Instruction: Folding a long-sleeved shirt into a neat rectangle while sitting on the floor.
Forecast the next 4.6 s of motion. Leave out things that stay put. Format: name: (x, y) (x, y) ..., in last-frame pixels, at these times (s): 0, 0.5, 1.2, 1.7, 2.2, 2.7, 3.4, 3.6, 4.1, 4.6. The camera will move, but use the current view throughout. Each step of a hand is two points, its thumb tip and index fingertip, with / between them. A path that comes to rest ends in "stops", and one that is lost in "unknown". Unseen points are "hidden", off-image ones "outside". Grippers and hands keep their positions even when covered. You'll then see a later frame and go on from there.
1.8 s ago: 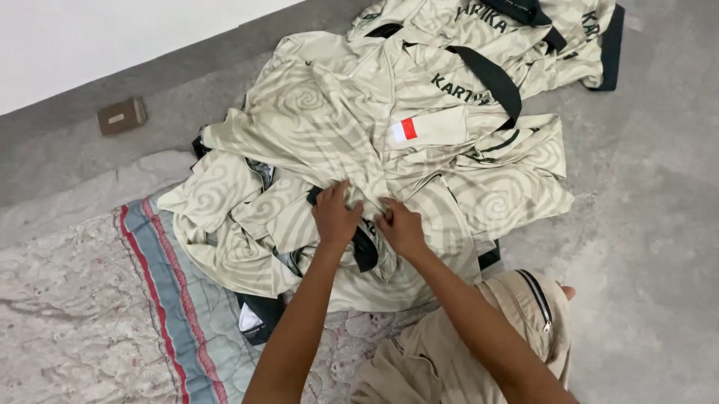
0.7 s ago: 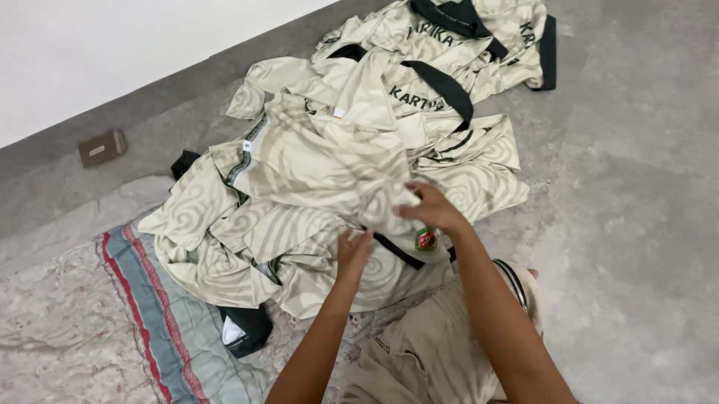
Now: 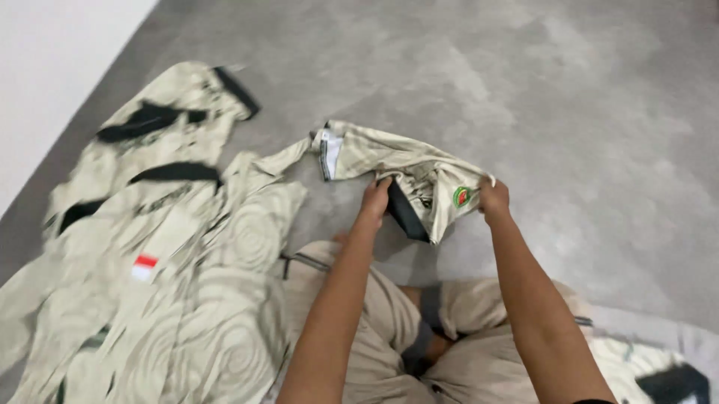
cream patterned long-sleeved shirt with dark collar: (410, 174) (451, 224) (461, 233) (457, 224) (450, 226) (443, 193) (433, 200) (427, 206) (420, 206) (417, 205)
left hand: (392, 173)/(379, 179) (370, 198)/(356, 194) (403, 220)/(400, 199) (412, 203)/(404, 191) (418, 175)/(403, 177) (394, 177)/(382, 158) (385, 173)/(374, 151) (383, 181)/(367, 154) (379, 198)/(360, 165) (374, 196)/(360, 173)
right hand: (482, 178)/(483, 182) (478, 239)/(484, 219) (519, 232)/(526, 215) (548, 217)/(561, 196) (571, 199)/(571, 194) (504, 203)/(515, 176) (583, 212)/(585, 207) (568, 227)/(565, 219) (508, 234)/(526, 217) (528, 235)/(528, 230)

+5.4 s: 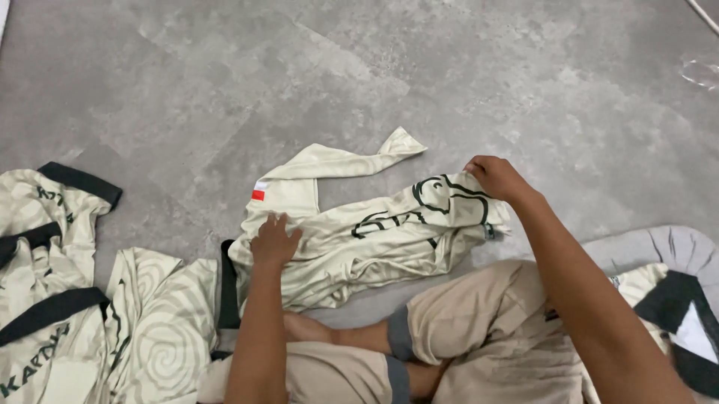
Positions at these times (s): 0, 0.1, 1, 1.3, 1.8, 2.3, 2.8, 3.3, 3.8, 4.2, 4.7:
cream patterned long-sleeved shirt with dark collar: (354, 241) (358, 241) (346, 196) (341, 194) (346, 198) (341, 209) (351, 213) (352, 213) (358, 208) (357, 213) (347, 155)
left hand: (299, 230)/(283, 218) (296, 220)/(281, 208) (313, 231)/(291, 201) (318, 260)/(302, 248) (313, 271)/(309, 258) (341, 280)/(342, 242) (340, 261)/(325, 247) (334, 279)/(313, 248) (318, 266)/(277, 244) (294, 190)/(268, 168) (310, 136)/(282, 109)
right hand: (471, 165)/(468, 172) (464, 172)/(462, 177) (416, 215)/(415, 176) (398, 260)/(394, 254) (417, 278)/(411, 257) (412, 253)/(410, 232) (423, 247)/(421, 232) (427, 234)/(420, 214) (449, 192)/(467, 180) (430, 155)/(444, 139) (417, 130)/(430, 104)

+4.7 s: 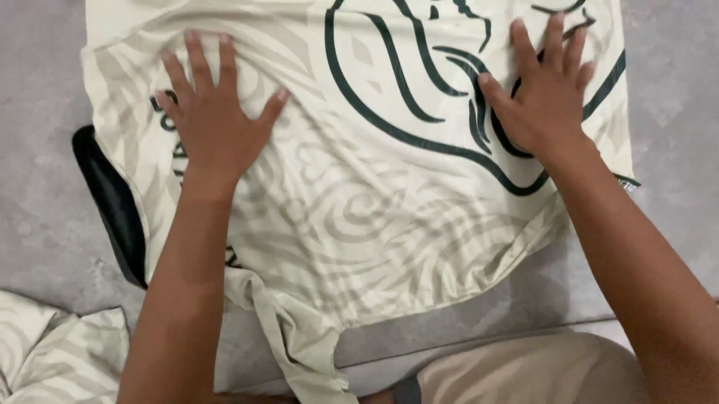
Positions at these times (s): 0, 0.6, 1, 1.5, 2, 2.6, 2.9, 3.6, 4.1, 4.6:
cream patterned long-sleeved shirt with dark collar: (354, 129) (388, 97) (423, 142) (442, 161) (412, 125) (399, 129) (403, 136) (433, 209) (425, 210) (411, 185)
left hand: (286, 93)/(225, 36) (387, 274)/(364, 223) (364, 298)/(332, 259) (255, 251)/(266, 256) (244, 285)/(242, 284) (238, 259)/(235, 259) (235, 275)/(237, 274) (261, 298)/(265, 296) (267, 275)/(276, 266) (267, 278)/(268, 255)
right hand: (483, 83)/(517, 24) (547, 176)/(567, 133) (475, 271)/(466, 239) outside/(366, 392) (611, 191)/(621, 184) (616, 199)/(617, 193) (618, 194)/(619, 191) outside outside/(384, 401) (317, 262)/(316, 225)

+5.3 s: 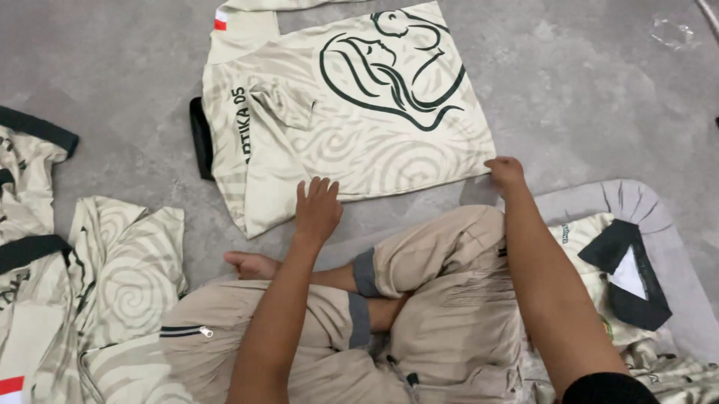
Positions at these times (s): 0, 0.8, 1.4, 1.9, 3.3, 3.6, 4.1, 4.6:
left hand: (335, 203)/(335, 185) (342, 210)/(331, 209) (320, 204)/(285, 198) (324, 201)/(284, 189) (324, 197)/(282, 185) (319, 198)/(280, 187) (329, 200)/(317, 188) (334, 208)/(330, 210)
right hand: (487, 163)/(495, 161) (497, 156)/(497, 155) (386, 149)/(384, 137) (266, 137)/(282, 129) (371, 105)/(383, 85) (405, 121)/(425, 96) (480, 167)/(486, 167) (494, 168)/(496, 165)

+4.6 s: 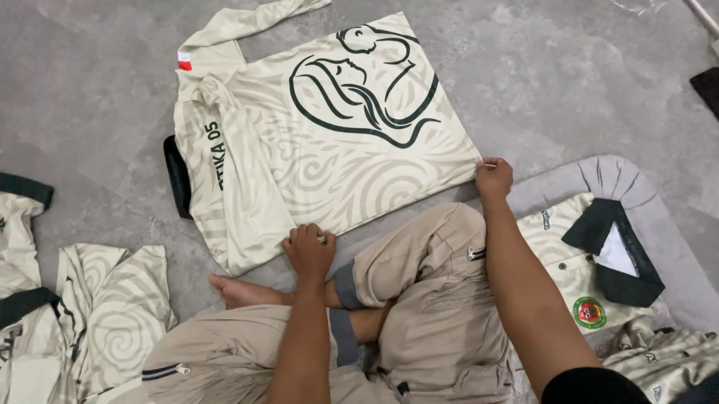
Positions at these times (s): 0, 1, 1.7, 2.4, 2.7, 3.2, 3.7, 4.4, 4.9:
cream patterned long-sleeved shirt with dark collar: (320, 140) (309, 145) (301, 145) (303, 145) (301, 143) (310, 138) (317, 133) (318, 144) (302, 145)
left hand: (325, 232)/(321, 236) (349, 223)/(341, 222) (442, 208)/(456, 186) (298, 77)/(276, 57) (299, 75)/(276, 51) (172, 205)/(167, 207) (207, 232)/(211, 236) (215, 232)/(215, 234) (170, 209)/(167, 194)
right hand: (482, 166)/(484, 163) (447, 155)/(448, 141) (388, 65)/(389, 50) (376, 56)/(376, 42) (379, 44)/(380, 26) (353, 217)/(340, 188) (311, 254)/(296, 239) (310, 250)/(309, 230) (247, 197)/(243, 175)

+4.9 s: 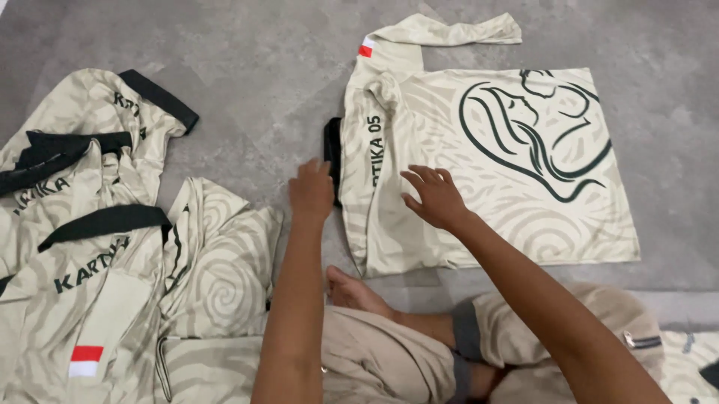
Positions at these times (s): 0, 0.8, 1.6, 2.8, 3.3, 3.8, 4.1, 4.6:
cream patterned long-sleeved shirt with dark collar: (483, 168) (472, 155) (467, 168) (457, 152) (456, 158) (468, 162) (457, 154) (450, 144)
left hand: (327, 180)/(326, 165) (358, 183)/(360, 179) (404, 211)/(406, 196) (392, 221)/(394, 202) (387, 216)/(390, 202) (379, 231)/(392, 224) (367, 214)/(373, 204) (360, 218)/(357, 213)
right hand: (405, 196)/(404, 174) (360, 113)/(357, 89) (389, 110)/(400, 104) (394, 72)/(393, 69) (512, 115)/(499, 109) (508, 171)/(509, 173) (522, 193)/(523, 193) (539, 212)/(537, 209)

